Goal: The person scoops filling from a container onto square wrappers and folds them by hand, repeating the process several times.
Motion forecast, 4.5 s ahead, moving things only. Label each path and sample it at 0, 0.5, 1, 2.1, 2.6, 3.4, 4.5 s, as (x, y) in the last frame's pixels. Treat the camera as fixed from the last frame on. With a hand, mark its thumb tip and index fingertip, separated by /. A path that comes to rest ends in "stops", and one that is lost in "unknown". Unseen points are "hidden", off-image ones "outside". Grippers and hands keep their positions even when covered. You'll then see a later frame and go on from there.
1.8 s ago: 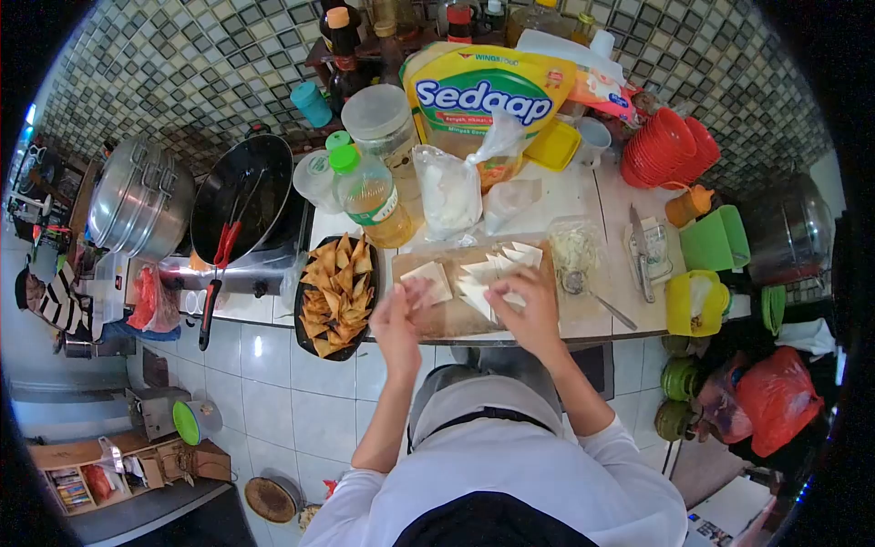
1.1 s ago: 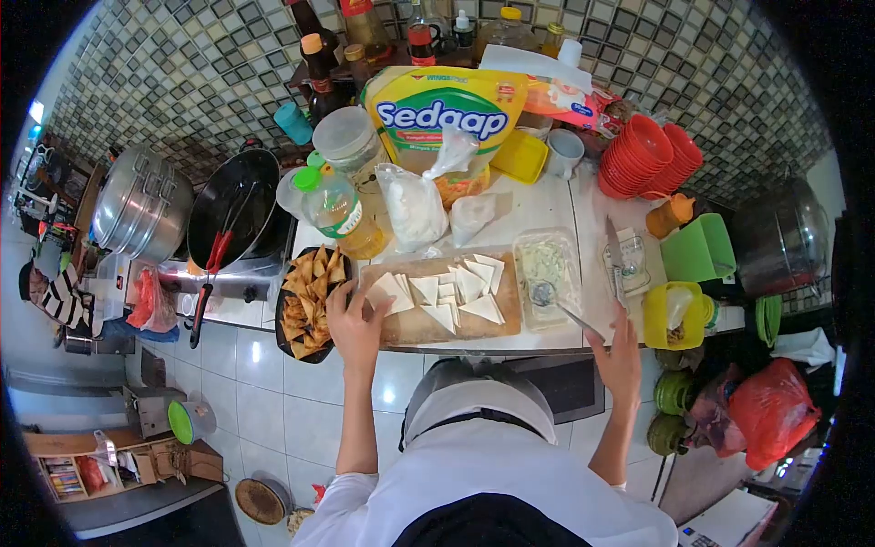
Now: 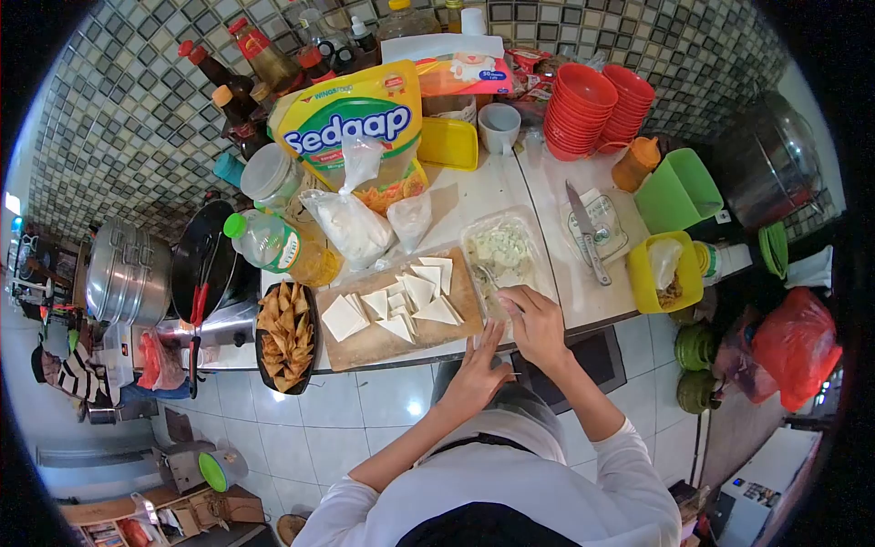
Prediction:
metal spoon: (495, 286) (520, 296) (518, 293) (567, 300) (536, 337) (559, 344) (556, 355)
right hand: (507, 303)/(503, 294) (536, 307)/(531, 300) (529, 293)/(524, 288) (635, 303)/(600, 301) (556, 375)/(552, 361) (572, 390)/(574, 368) (574, 402)/(579, 378)

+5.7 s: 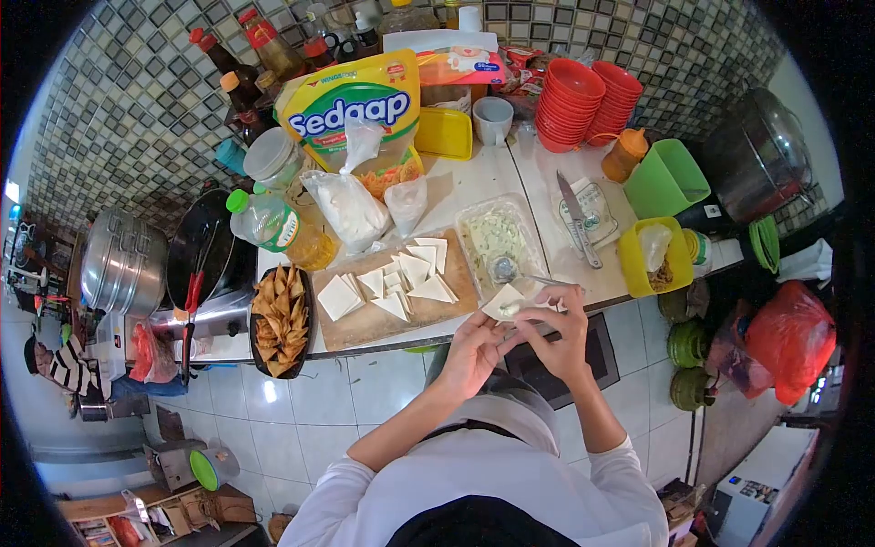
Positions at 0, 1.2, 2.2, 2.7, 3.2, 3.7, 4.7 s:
metal spoon: (537, 278) (537, 278) (537, 278) (537, 278) (537, 278) (517, 263) (505, 271)
white pastry wrapper: (505, 304) (491, 315) (446, 325) (396, 293) (394, 308) stops
white pastry wrapper: (338, 297) (338, 297) (338, 297) (338, 297) (339, 299) (450, 364) hidden
left hand: (494, 327)/(508, 301) (495, 322)/(494, 326) (453, 342)/(460, 337) (338, 308)/(316, 288) (333, 305)/(318, 297) (441, 351)/(447, 350) (501, 361)/(490, 364)
right hand: (524, 327)/(520, 318) (509, 313)/(515, 303) (457, 328)/(466, 299) (388, 292)/(386, 274) (575, 293)/(588, 274) (540, 258)/(533, 256) (520, 279)/(511, 273)

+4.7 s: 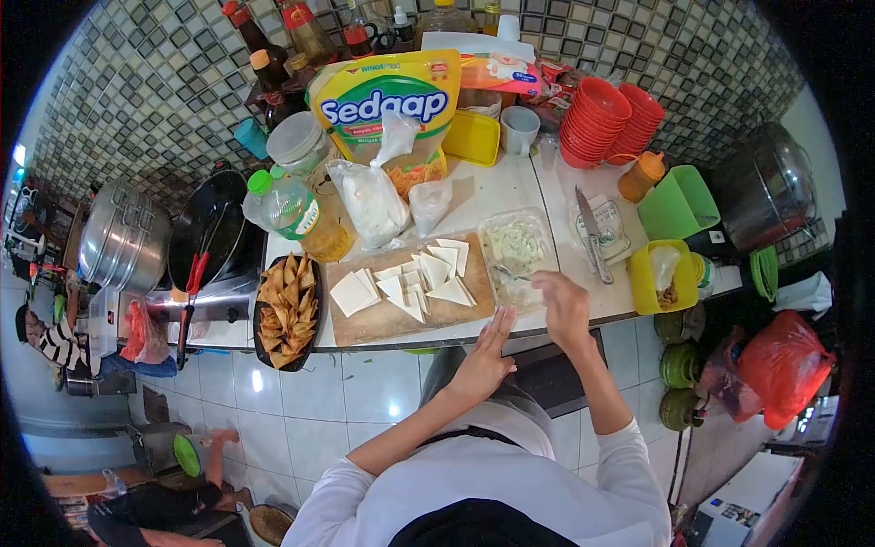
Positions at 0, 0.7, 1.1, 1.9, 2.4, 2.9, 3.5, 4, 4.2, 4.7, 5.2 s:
metal spoon: (525, 279) (533, 272) (520, 277) (533, 283) (530, 271) (539, 269) (573, 292) (557, 321) (554, 333) (569, 328) (569, 330)
white pastry wrapper: hidden hidden hidden hidden hidden hidden (500, 312) (505, 300) (511, 300) (514, 294) (518, 295)
left hand: (512, 368)/(502, 369) (510, 372)/(501, 370) (509, 372)/(500, 369) (509, 371)/(501, 369) (509, 373)/(500, 369) (509, 372)/(502, 371) (487, 301)/(498, 295) (494, 316)/(498, 289) (499, 318)/(506, 293) (502, 316)/(508, 286) (505, 316)/(515, 292)
right hand: (541, 288)/(533, 281) (556, 276)/(552, 272) (540, 287)/(535, 279) (556, 292)/(550, 288) (562, 280)/(550, 277) (578, 275)/(564, 275) (646, 303)/(623, 296) (592, 350)/(588, 342) (587, 363)/(582, 357) (598, 371)/(595, 357) (598, 369)/(597, 357)

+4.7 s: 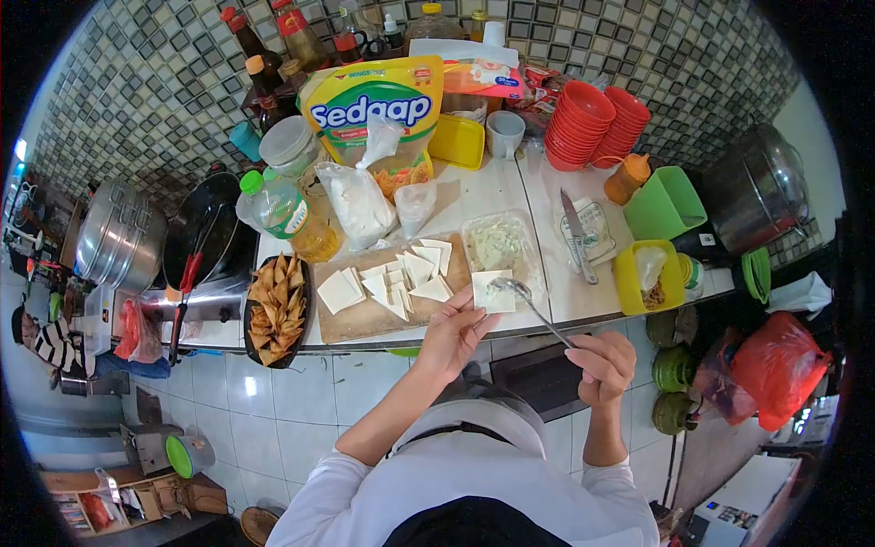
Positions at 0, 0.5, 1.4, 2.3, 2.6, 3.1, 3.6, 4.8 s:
metal spoon: (543, 320) (543, 322) (560, 321) (527, 293) stops
white pastry wrapper: (494, 291) (498, 292) (501, 298) (479, 288) (490, 295) (489, 297) (488, 299) (476, 299)
left hand: (482, 312)/(488, 284) (485, 312)/(495, 289) (488, 320)/(497, 289) (443, 307)/(467, 278) (456, 318)/(478, 286) (449, 327)/(478, 292) (432, 327)/(472, 291) (468, 314)/(480, 287)
right hand: (574, 364)/(572, 350) (574, 362)/(573, 350) (608, 364)/(598, 353) (533, 313)/(540, 293) (505, 327)/(496, 317) (489, 332)/(489, 319) (480, 331)/(480, 319) (484, 308)/(489, 299)

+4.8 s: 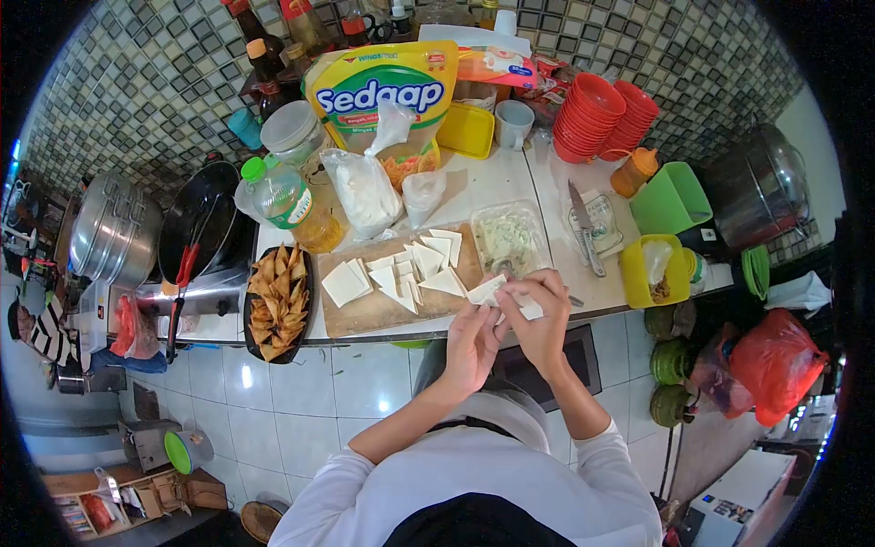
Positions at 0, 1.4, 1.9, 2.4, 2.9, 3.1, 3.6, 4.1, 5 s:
metal spoon: (539, 284) (539, 284) (539, 284) (536, 285) (519, 245) (514, 263) (512, 273) (529, 271) (527, 272)
white pastry wrapper: (489, 291) (417, 297) (421, 272) stops
white pastry wrapper: (343, 283) (343, 283) (343, 283) (347, 281) (501, 331) hidden hidden hidden hidden
left hand: (483, 307)/(493, 279) (421, 309)/(438, 309) (358, 297)/(342, 280) (323, 288)/(317, 285) (489, 361)/(484, 348) (502, 349)/(490, 342) (499, 357)/(491, 353) (498, 358)/(499, 343) (497, 357)/(496, 342)
right hand: (499, 301)/(505, 292) (431, 299)/(432, 291) (433, 269)/(435, 262) (561, 299)/(571, 278) (532, 258)/(529, 249) (529, 284)/(521, 269) (529, 292)/(518, 278) (546, 282)/(539, 279) (549, 282)/(542, 281)

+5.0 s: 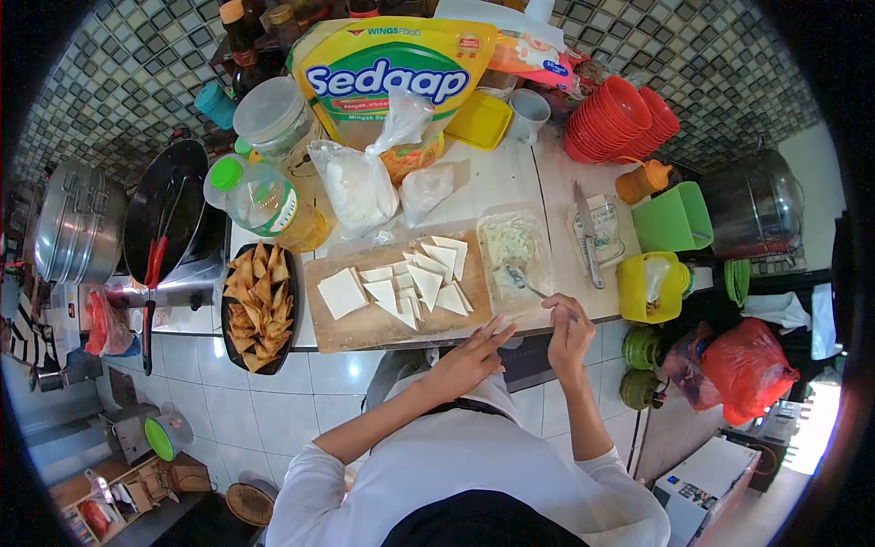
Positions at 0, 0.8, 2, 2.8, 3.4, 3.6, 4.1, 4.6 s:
metal spoon: (536, 291) (525, 288) (576, 304) (553, 327) (560, 318) (547, 308) (581, 321) (588, 322)
left hand: (497, 371)/(496, 356) (497, 372)/(508, 346) (493, 287)/(502, 267) (492, 291)/(504, 273) (489, 295)/(500, 270) (492, 293)/(501, 271) (494, 295)/(507, 275) (499, 301)/(512, 280)
right hand: (558, 306)/(551, 303) (550, 295)/(536, 302) (632, 326)/(608, 309) (575, 379)/(572, 355) (591, 375)/(582, 346) (577, 355)/(571, 331) (617, 384)/(608, 343) (631, 375)/(617, 344)

